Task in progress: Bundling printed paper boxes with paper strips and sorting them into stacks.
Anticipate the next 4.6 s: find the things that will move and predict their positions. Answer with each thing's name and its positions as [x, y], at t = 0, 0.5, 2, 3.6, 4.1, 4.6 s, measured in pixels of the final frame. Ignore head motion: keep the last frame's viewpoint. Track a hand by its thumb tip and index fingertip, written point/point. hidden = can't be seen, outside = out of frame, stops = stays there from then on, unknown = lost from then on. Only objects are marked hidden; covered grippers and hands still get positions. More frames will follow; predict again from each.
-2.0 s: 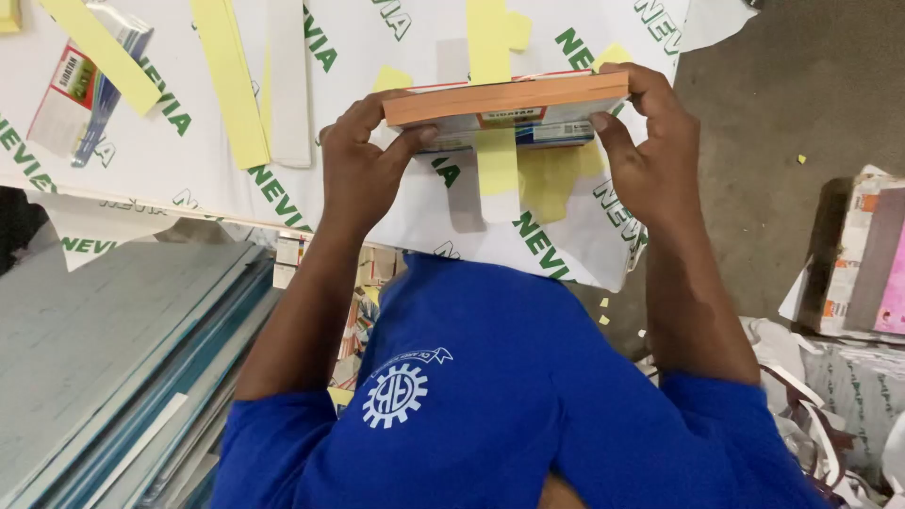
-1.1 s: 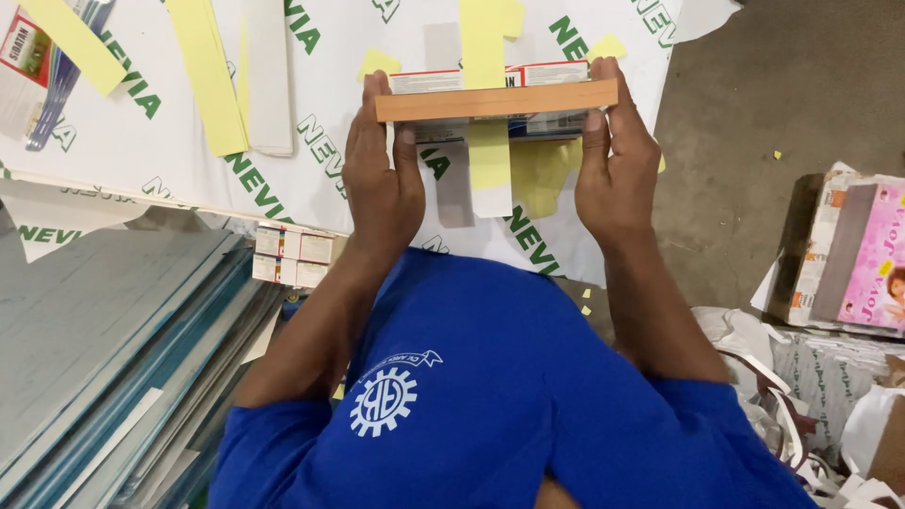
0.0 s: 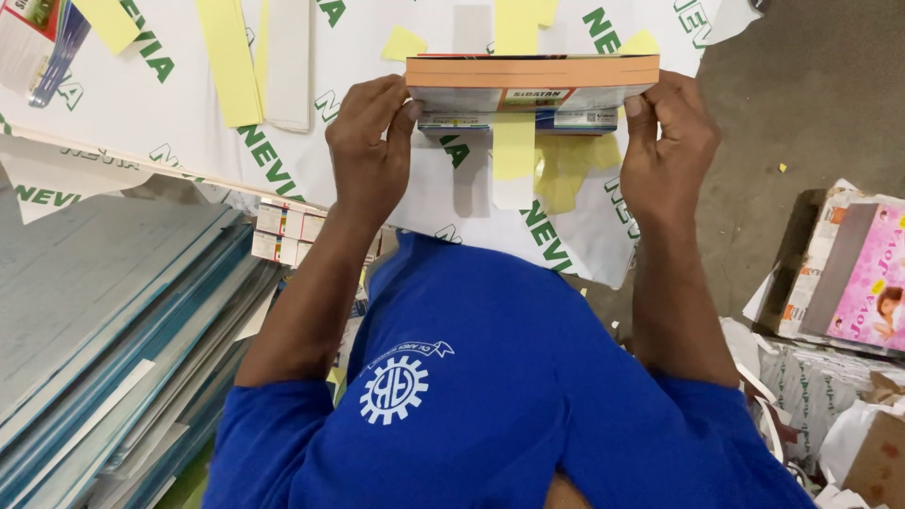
stack of printed SIDATAN sheets: [532, 82] [527, 70] [522, 78] [511, 86] [516, 75] [519, 73]
yellow and white paper strip: [513, 139] [513, 139] [513, 139] [512, 16] [511, 68] [516, 72]
left hand: [413, 104]/[408, 83] [414, 81]/[410, 95] [420, 84]/[410, 108] [490, 130]/[486, 99] [487, 127]/[485, 100] [486, 125]/[483, 87]
right hand: [635, 95]/[628, 81] [640, 83]/[632, 78] [628, 86]/[620, 82] outside [527, 107]/[522, 95] [544, 111]/[528, 102]

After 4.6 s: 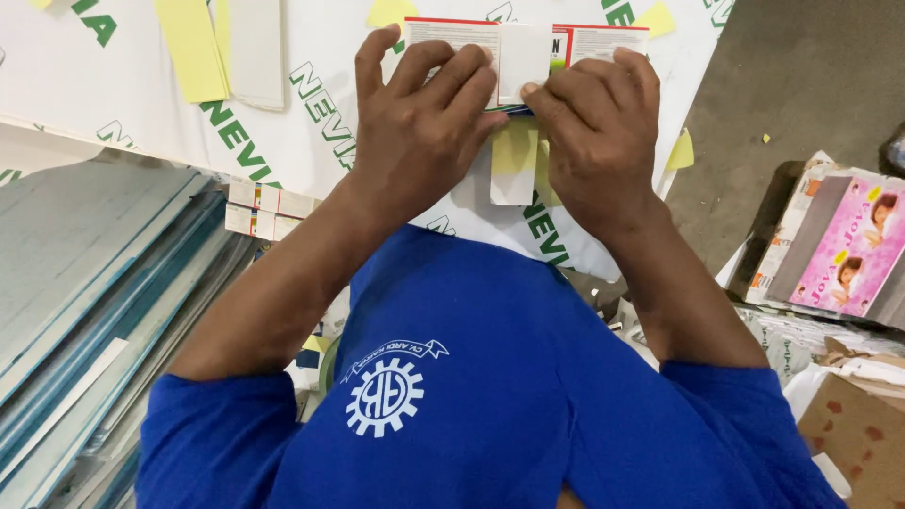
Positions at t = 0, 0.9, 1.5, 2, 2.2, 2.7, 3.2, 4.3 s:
stack of printed SIDATAN sheets: [526, 64] [523, 70] [521, 67] [522, 73] [521, 83] [524, 55] stops
yellow and white paper strip: [525, 65] [525, 76] [527, 73] [524, 76] [521, 83] [523, 52] stops
yellow and white paper strip: [256, 49] [256, 49] [256, 49] [256, 49] [256, 49] [256, 49] outside outside
left hand: [487, 119]/[484, 78] [470, 118]/[494, 88] [477, 127]/[498, 95] [472, 111]/[507, 93] [479, 120]/[502, 96] [286, 69]/[230, 76] [253, 60]/[214, 76] [249, 48]/[253, 75]
right hand: [550, 104]/[534, 95] [534, 56]/[559, 42] [541, 44]/[559, 55] [510, 41]/outside [508, 7]/outside [628, 108]/[643, 93] [598, 140]/[611, 135] [535, 163]/[548, 155]

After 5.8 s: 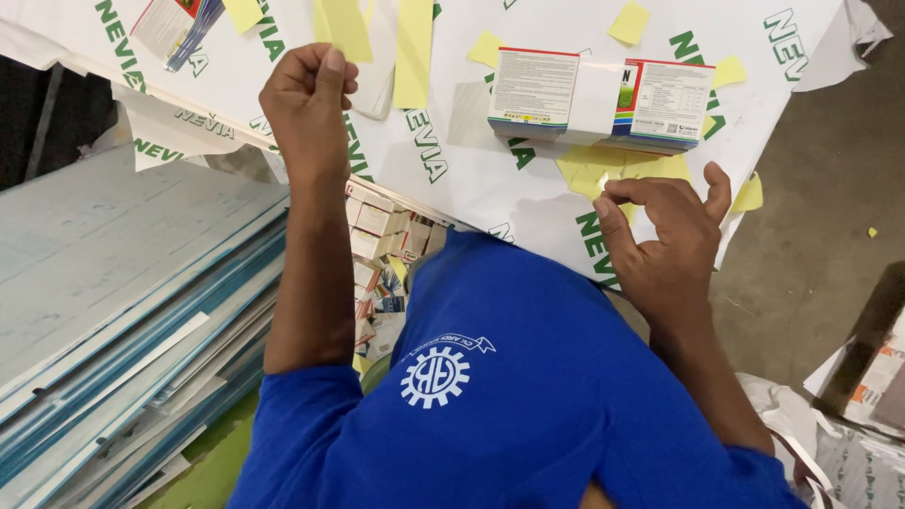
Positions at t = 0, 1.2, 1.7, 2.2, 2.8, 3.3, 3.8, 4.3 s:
yellow and white paper strip: [341, 23] [582, 101] [533, 87] [564, 88] [570, 92] [572, 95] [578, 103] [575, 102]
left hand: [337, 53]/[344, 61] [578, 176]/[576, 172] [580, 182]/[580, 172] [574, 173]/[576, 163] [573, 173]/[570, 166] [570, 176]/[569, 166] [563, 178]/[562, 170] [562, 184]/[562, 183]
right hand: [596, 201]/[611, 192] [586, 176]/[619, 142] [591, 172]/[618, 165] [595, 172]/[625, 155] [589, 169]/[619, 155] [590, 168]/[619, 149] [591, 169]/[619, 149] [581, 177]/[597, 158]

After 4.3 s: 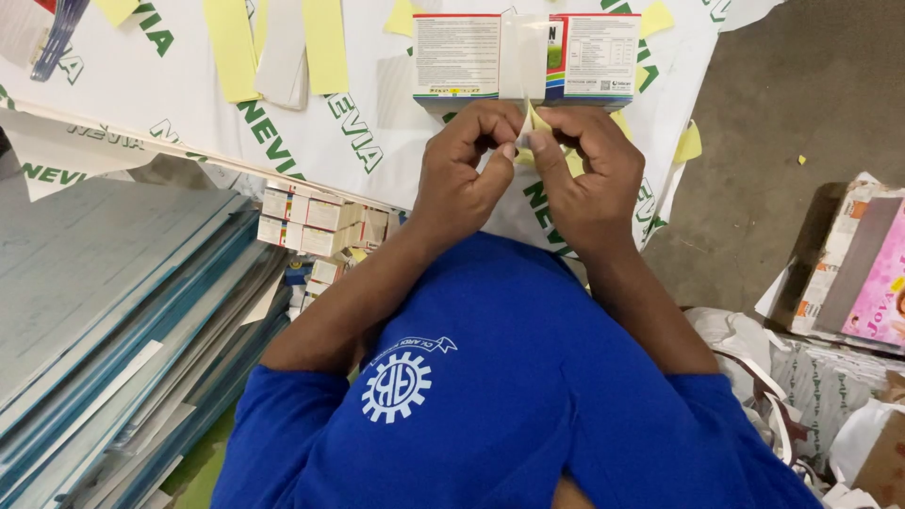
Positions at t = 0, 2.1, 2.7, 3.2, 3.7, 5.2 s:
stack of printed SIDATAN sheets: hidden hidden hidden outside [564, 56] [564, 61]
yellow and white paper strip: [515, 57] [539, 78] stops
left hand: [509, 150]/[508, 148] [392, 63]/[423, 108] [392, 62]/[422, 108] outside [459, 73]/[452, 30] [435, 78]/[431, 81]

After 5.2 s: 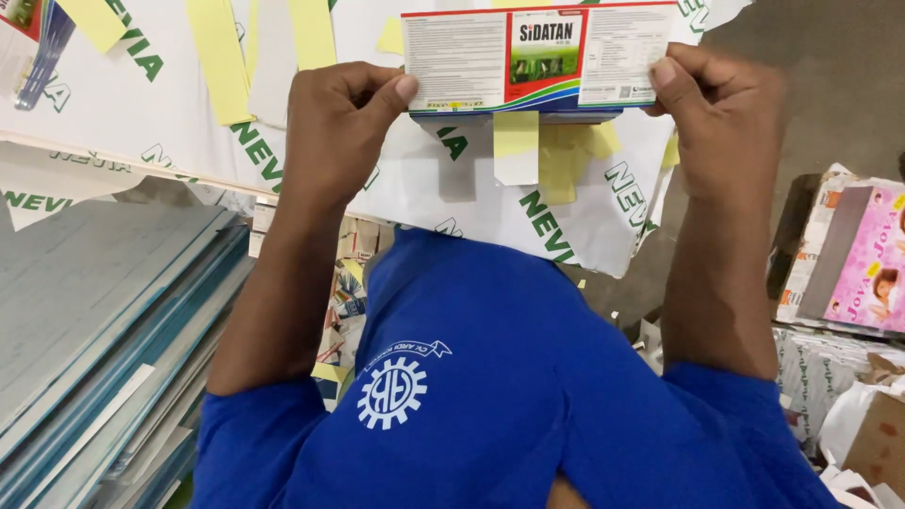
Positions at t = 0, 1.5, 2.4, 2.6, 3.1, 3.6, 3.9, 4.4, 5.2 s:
stack of printed SIDATAN sheets: [537, 58] [534, 62] [510, 73] [508, 62] [518, 62] [523, 58] [523, 55] [516, 62] [507, 68]
yellow and white paper strip: [516, 139] [516, 139] [512, 1] [513, 44] [517, 64] [522, 66] [519, 59] [514, 72] [509, 72]
left hand: [411, 78]/[408, 81] [484, 114]/[487, 70] [481, 128]/[480, 88] [479, 124]/[477, 90] [485, 119]/[474, 94] [483, 120]/[476, 87] [480, 119]/[488, 84] [476, 119]/[484, 89] [474, 122]/[486, 100]
right hand: [660, 62]/[655, 48] [630, 70]/[652, 54] outside [538, 72]/[531, 66] [538, 110]/[534, 103] [556, 106]/[543, 100] [556, 108]/[540, 98] [507, 186]/[519, 168] [518, 73]/[538, 70]

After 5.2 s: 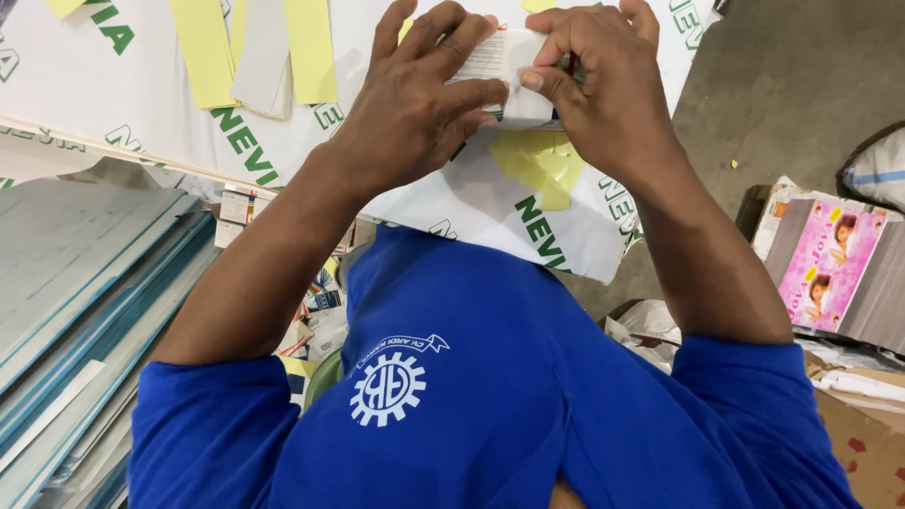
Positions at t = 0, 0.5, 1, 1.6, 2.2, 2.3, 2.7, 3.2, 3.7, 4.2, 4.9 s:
yellow and white paper strip: [311, 49] [311, 49] [311, 49] [309, 21] [331, 4] [298, 9] [496, 54] [510, 63] [489, 60] [452, 71] [514, 74]
left hand: [480, 125]/[495, 103] [482, 128]/[485, 101] [480, 111]/[462, 22] [338, 83]/[292, 84] [314, 74]/[295, 91] [292, 68]/[288, 88] [428, 142]/[432, 124] [496, 172]/[497, 161] [507, 166]/[509, 156] [513, 170]/[514, 161] [500, 164]/[500, 161]
right hand: [529, 79]/[549, 77] [523, 76]/[553, 67] [534, 14]/outside [611, 139]/[624, 139] [605, 162]/[614, 162] [604, 163]/[612, 165] [527, 171]/[541, 155] [513, 165]/[523, 143] [518, 162]/[543, 129] [523, 154]/[555, 137] [534, 154]/[530, 131]

